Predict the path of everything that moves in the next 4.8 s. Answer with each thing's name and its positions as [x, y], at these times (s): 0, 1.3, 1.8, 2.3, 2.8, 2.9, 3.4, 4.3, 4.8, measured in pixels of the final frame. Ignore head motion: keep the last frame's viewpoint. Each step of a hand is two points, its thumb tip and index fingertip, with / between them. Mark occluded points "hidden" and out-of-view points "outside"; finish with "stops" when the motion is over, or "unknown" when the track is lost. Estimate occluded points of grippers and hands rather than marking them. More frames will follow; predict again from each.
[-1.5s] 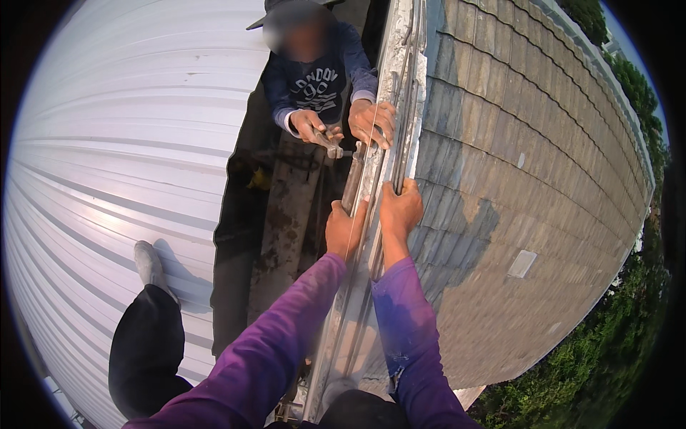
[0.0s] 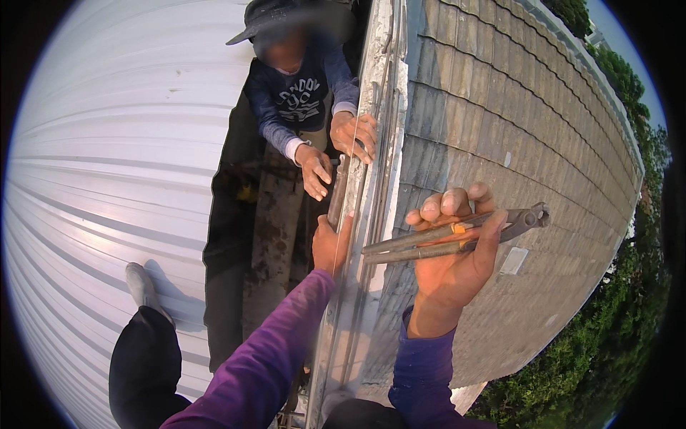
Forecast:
long-handled metal pincers: [472, 235] [390, 229] [384, 223] [395, 218] [398, 217] [397, 216] [401, 216] [404, 222] [410, 223]
left hand: [352, 214]/[333, 222] [347, 212]/[329, 212] [329, 210]/[329, 223] [137, 254]/[136, 245] [155, 294]/[152, 285] [190, 293]/[188, 277] [360, 268]/[327, 260] [358, 270]/[334, 266] [361, 271]/[335, 265]
right hand: [501, 211]/[469, 198] [388, 229]/[394, 226] [383, 224]/[387, 221] [387, 223]/[396, 222] [388, 220]/[397, 217] [388, 220]/[394, 217] [390, 220]/[397, 215] [393, 221]/[401, 220] [395, 222]/[402, 219]

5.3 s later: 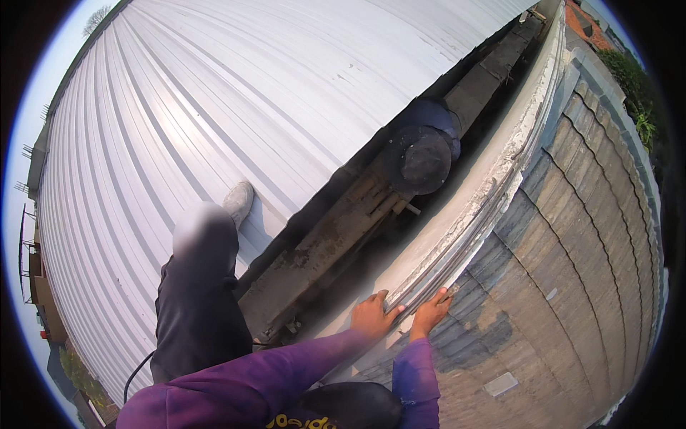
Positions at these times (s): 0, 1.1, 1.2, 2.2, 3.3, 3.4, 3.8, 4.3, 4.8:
left hand: [405, 308]/[385, 293] [392, 300]/[392, 289] [393, 300]/[393, 287] stops

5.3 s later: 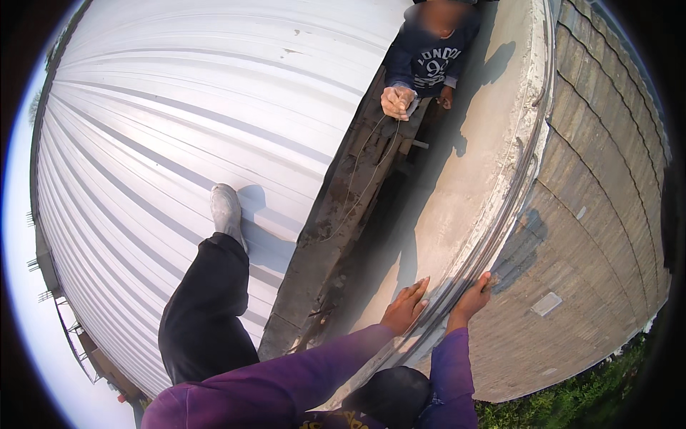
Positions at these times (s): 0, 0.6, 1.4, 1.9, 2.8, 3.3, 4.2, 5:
long-handled metal pincers: [488, 284] [471, 287] [471, 290] [464, 299] [407, 155] [378, 162] [316, 165] [318, 170]
thin tie wire: [375, 156] [375, 156] [375, 156] [375, 156] [375, 156] [367, 153] [351, 149] [345, 139]
left hand: [426, 300]/[426, 277] [527, 193]/[539, 173] [526, 191]/[528, 177] [528, 193]/[525, 179] [535, 206]/[547, 190] [505, 187]/[521, 190] [384, 130]/[388, 149] [394, 129]/[388, 128]
right hand: [489, 271]/[480, 270] [474, 274]/[468, 278] [472, 278]/[470, 276] [471, 286]/[464, 290] [404, 142]/[399, 165] [368, 152]/[357, 160] [313, 146]/[322, 152] [315, 153]/[326, 159]

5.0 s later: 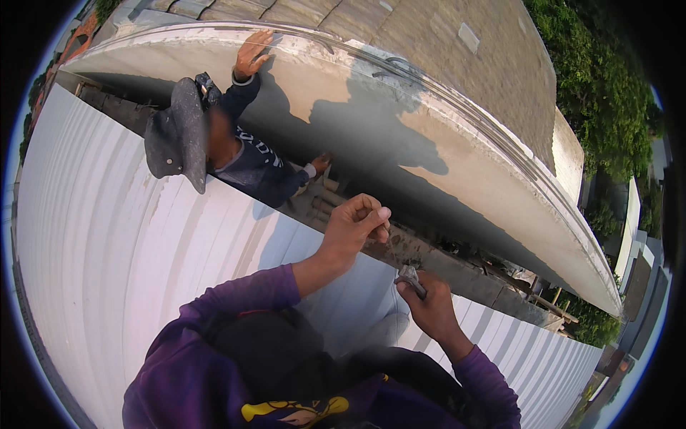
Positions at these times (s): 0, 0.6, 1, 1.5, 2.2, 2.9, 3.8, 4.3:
long-handled metal pincers: [416, 285] [434, 281] [434, 291] [451, 267] [422, 276] [464, 311] [457, 365] outside
thin tie wire: [393, 261] [391, 249] [390, 256] [399, 232] [368, 242] [337, 271] [350, 274] hidden
left hand: [386, 211]/[381, 216] [370, 194]/[372, 203] [367, 196]/[377, 205] [358, 177]/[373, 187] [354, 190]/[368, 202] [331, 187]/[337, 202] [380, 198]/[375, 238] outside
right hand: [399, 289]/[403, 277] [413, 281]/[404, 278] [413, 285]/[404, 288] [428, 266]/[422, 271] [408, 282]/[402, 285] [457, 316]/[460, 319] [458, 362]/[455, 356] unknown

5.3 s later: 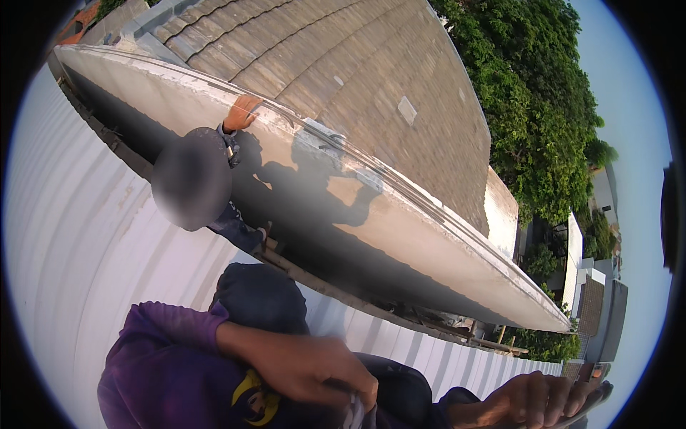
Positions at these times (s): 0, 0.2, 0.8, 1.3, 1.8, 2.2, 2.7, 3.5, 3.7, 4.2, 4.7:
long-handled metal pincers: [557, 413] [534, 422] [472, 426] [430, 422] outside outside outside [306, 326] stops
thin tie wire: hidden hidden hidden hidden [336, 266] [329, 269] [338, 278] [353, 295] [347, 266] [437, 237] [432, 197]
left hand: [344, 407]/[367, 407] [344, 402]/[369, 401] [357, 397]/[386, 398] [357, 383]/[386, 383] [337, 375]/[366, 380] [323, 359]/[355, 368] [293, 376]/[327, 383] [344, 235]/[391, 260] [328, 212]/[367, 226] [368, 230]/[378, 252] [379, 231]/[370, 227]
right hand: [586, 405]/[572, 417] [567, 417]/[561, 421] outside outside unknown

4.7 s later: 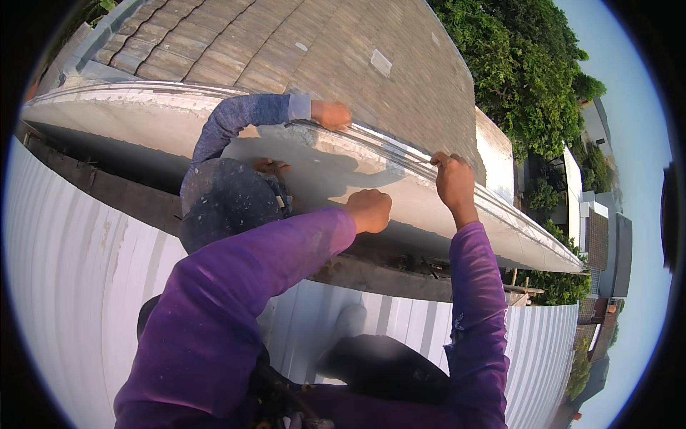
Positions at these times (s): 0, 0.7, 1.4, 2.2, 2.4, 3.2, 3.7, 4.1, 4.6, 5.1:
thin tie wire: [437, 169] [430, 192] [378, 144] [368, 146] [361, 146] [373, 133] [378, 129] [371, 126] [357, 128] [361, 131]
left hand: [387, 217]/[377, 212] [349, 140]/[349, 142] [355, 137]/[353, 134] [355, 142]/[349, 138] [351, 140]/[345, 136] [373, 131]/[372, 133] [370, 132]/[354, 128] [370, 136]/[352, 132] stops
right hand: [441, 166]/[434, 161] [413, 161]/[411, 158] [385, 139]/[390, 132] [359, 144]/[368, 137] [354, 143]/[364, 137] [366, 143]/[365, 139] [378, 126]/[375, 124] [382, 119]/[370, 123] [358, 122]/[347, 125] [360, 127]/[354, 129]

